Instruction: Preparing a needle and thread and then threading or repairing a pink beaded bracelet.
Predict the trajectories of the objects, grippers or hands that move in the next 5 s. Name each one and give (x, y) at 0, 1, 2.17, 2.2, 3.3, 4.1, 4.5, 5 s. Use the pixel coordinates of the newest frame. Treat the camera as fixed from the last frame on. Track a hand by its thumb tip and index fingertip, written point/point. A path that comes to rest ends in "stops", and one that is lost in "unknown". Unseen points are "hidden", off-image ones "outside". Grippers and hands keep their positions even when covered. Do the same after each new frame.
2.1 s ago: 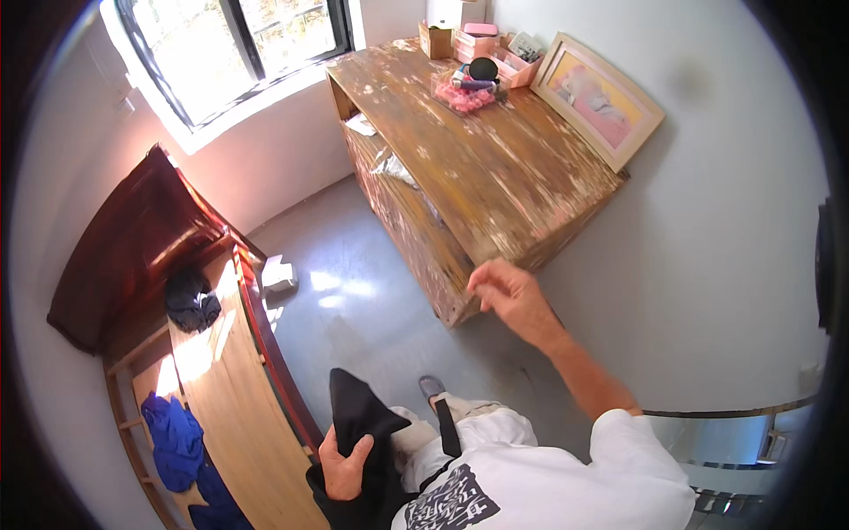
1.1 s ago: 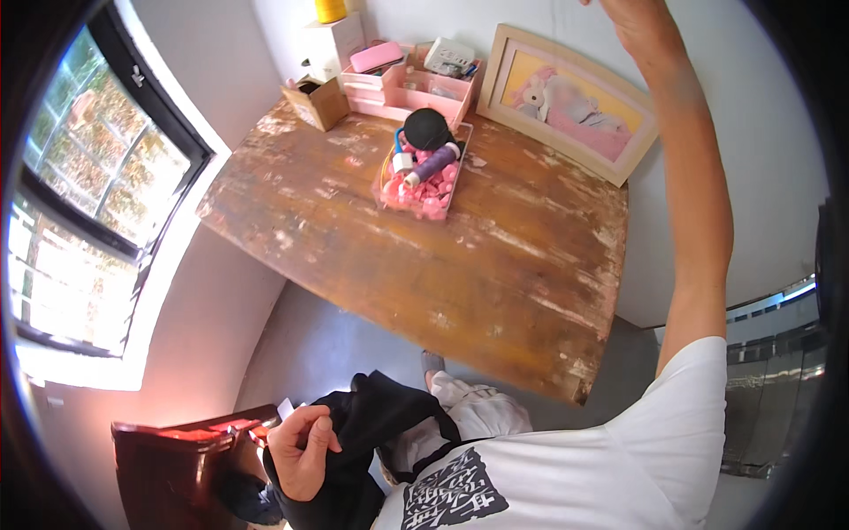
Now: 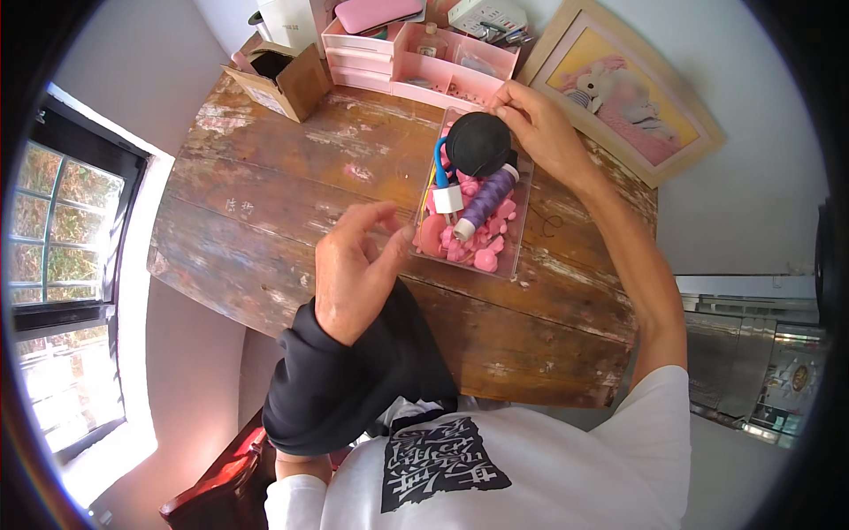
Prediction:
black garment: (348, 378) (391, 339) (395, 338) (395, 338) (393, 340) (396, 344) (395, 387) (344, 449)
black elastic roll: (478, 143) (466, 178) (469, 180) (470, 181) (468, 172) (477, 169) (477, 158) (477, 158)
needle with thread: hidden (510, 174) (510, 174) (511, 175) (521, 163) (567, 189) (624, 211) (538, 336)
left hand: (403, 234)/(393, 211) (447, 197)/(447, 167) (441, 192)/(446, 166) (441, 192)/(447, 165) (439, 188)/(437, 163) (446, 186)/(439, 158) (400, 245)/(398, 229) (505, 355)/(514, 336)
right hand: (499, 110)/(499, 113) (533, 169)/(528, 159) (521, 165)/(521, 165) (523, 166)/(524, 165) (533, 166)/(530, 146) (579, 193)/(580, 195) (641, 215)/(632, 215) (583, 306)/(586, 298)

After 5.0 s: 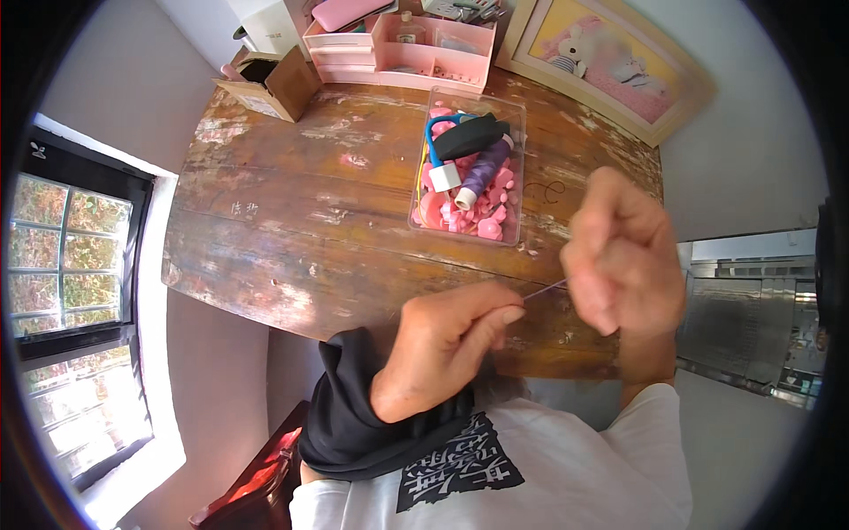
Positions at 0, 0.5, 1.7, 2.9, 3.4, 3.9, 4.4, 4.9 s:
black garment: (356, 427) (292, 437) (282, 414) (283, 425) (277, 400) (275, 392) (286, 403) (276, 401)
needle with thread: (544, 289) (520, 296) (366, 318) (384, 346) (388, 330) (372, 304) (357, 296) (354, 294)
metal thimble ring: hidden hidden hidden hidden hidden (405, 290) (361, 297) (355, 309)
left hand: (515, 317)/(522, 296) (381, 339)/(383, 343) (357, 323)/(364, 299) (375, 347)/(381, 345) (378, 345)/(381, 349) (365, 315)/(366, 305) (353, 301)/(355, 290) (345, 298)/(346, 287)
right hand: (582, 245)/(586, 241) (724, 194)/(715, 190) (440, 260)/(447, 255) (459, 177)/(466, 176) (457, 182)/(452, 170) (416, 296)/(422, 292) (363, 304)/(365, 297) (358, 321)/(346, 271)

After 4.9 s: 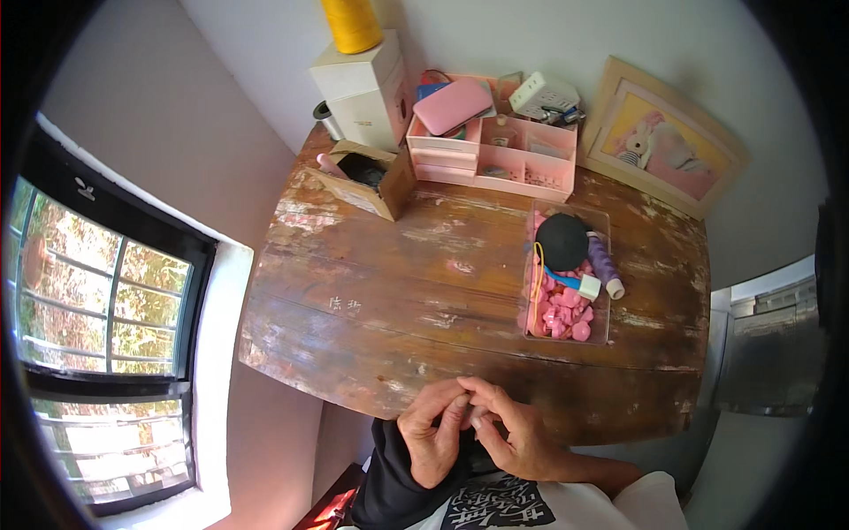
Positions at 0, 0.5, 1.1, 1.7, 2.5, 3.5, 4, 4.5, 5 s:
black garment: (395, 490) (387, 470) (374, 453) (381, 454) (388, 457) outside (725, 467) (774, 392) (790, 339)
needle with thread: (470, 395) (463, 382) hidden hidden hidden hidden hidden hidden (790, 375)
metal thimble ring: (474, 409) hidden hidden hidden hidden (724, 495) (774, 441) (771, 446) (791, 389)
pink zip case: (452, 105) (452, 105) (450, 103) (457, 82) (459, 110) (459, 110) hidden hidden hidden
left hand: (461, 399)/(462, 389) (452, 391)/(459, 387) (445, 384)/(451, 380) (447, 390)/(457, 387) (464, 415)/(467, 411) (687, 509)/(684, 511) (735, 447)/(729, 452) (774, 393)/(768, 400) (793, 352)/(790, 357)
right hand: (477, 419)/(469, 379) (537, 277)/(517, 245) (476, 116)/(446, 83) (476, 100)/(464, 77) (505, 328)/(494, 317) (734, 489)/(727, 493) (779, 439)/(777, 439) (776, 445)/(775, 443) (794, 388)/(792, 389)

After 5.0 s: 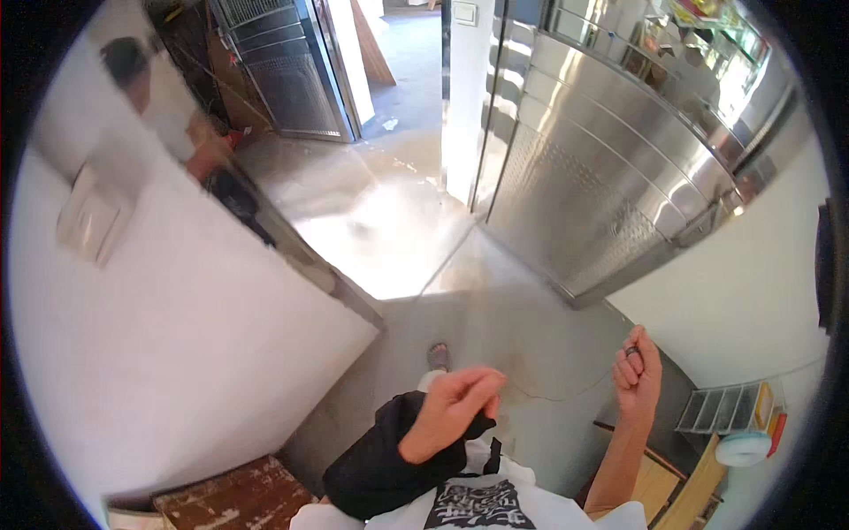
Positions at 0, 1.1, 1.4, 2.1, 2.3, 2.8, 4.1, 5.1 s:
black garment: (378, 464) (349, 51) (333, 9) outside outside outside outside outside
needle with thread: (564, 395) (401, 35) (386, 13) outside outside outside outside outside
metal thimble ring: (631, 351) hidden hidden hidden hidden hidden hidden outside
left hand: (495, 380)/(503, 390) (370, 46)/(367, 43) (361, 11)/(363, 8) outside outside outside outside outside
right hand: (645, 333)/(638, 347) (403, 34)/(403, 39) (389, 9)/(388, 14) outside outside outside outside outside

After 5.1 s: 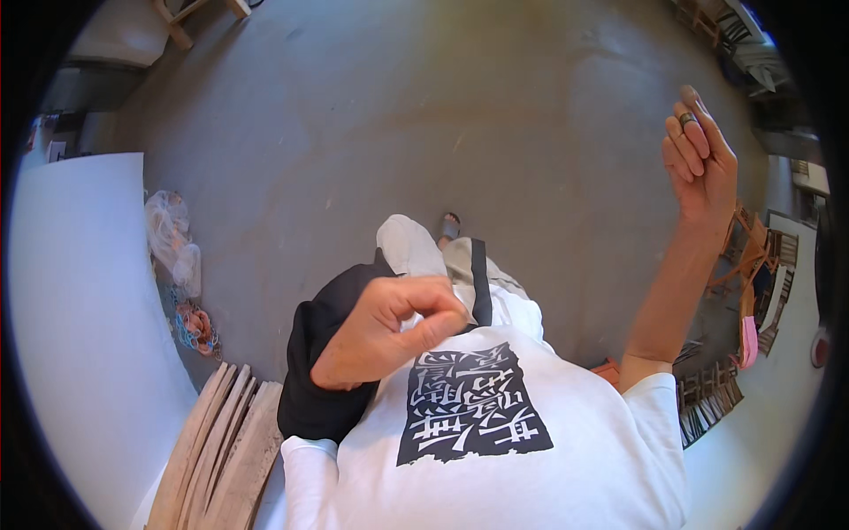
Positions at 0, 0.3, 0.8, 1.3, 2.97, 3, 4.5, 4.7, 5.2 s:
black garment: (318, 384) (278, 143) outside (206, 28) (57, 134) (56, 133) hidden hidden hidden
needle with thread: (480, 325) (492, 152) outside outside (91, 57) (90, 56) hidden hidden hidden
metal thimble ring: (686, 119) (641, 48) outside outside hidden hidden hidden hidden hidden
left hand: (449, 315)/(452, 322) (452, 163)/(462, 168) outside outside (71, 91)/(69, 95) (71, 91)/(69, 95) unknown
right hand: (703, 107)/(691, 100) (645, 35)/(636, 31) outside outside unknown

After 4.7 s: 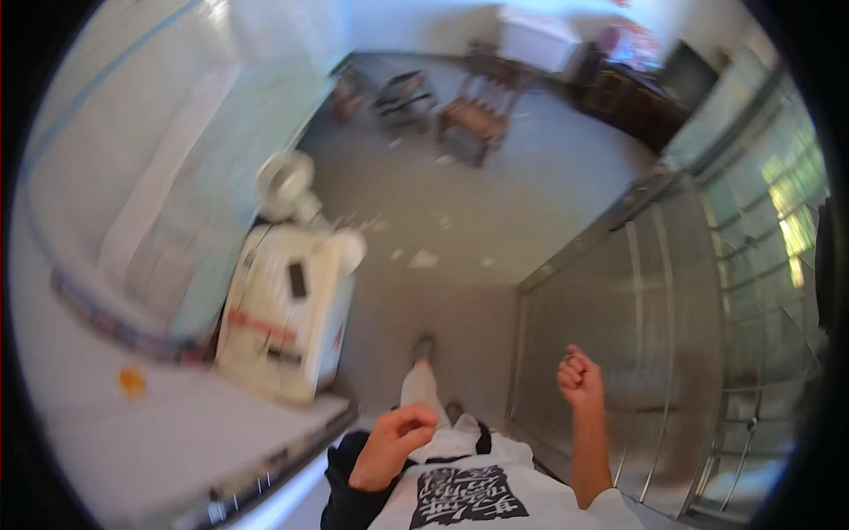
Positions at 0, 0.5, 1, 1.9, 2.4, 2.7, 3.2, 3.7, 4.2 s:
black garment: (345, 484) (405, 175) (497, 104) (582, 52) (608, 55) (618, 46) (642, 53) (648, 60) (651, 53)
needle with thread: hidden hidden hidden (621, 83) (646, 85) (649, 73) (661, 77) (675, 84) (678, 77)
left hand: (433, 434)/(434, 433) (467, 200)/(467, 196) (481, 84)/(484, 78) (616, 81)/(619, 81) (644, 83)/(643, 85) (647, 69)/(647, 72) (662, 75)/(661, 76) (674, 81)/(670, 81) (677, 71)/(677, 72)
right hand: (578, 351)/(575, 349) (577, 277)/(574, 275) (577, 160)/(576, 159) (622, 84)/(620, 87) (648, 86)/(647, 87) (650, 74)/(650, 75) (663, 77)/(662, 80) (676, 84)/(675, 85) (677, 80)/(676, 79)

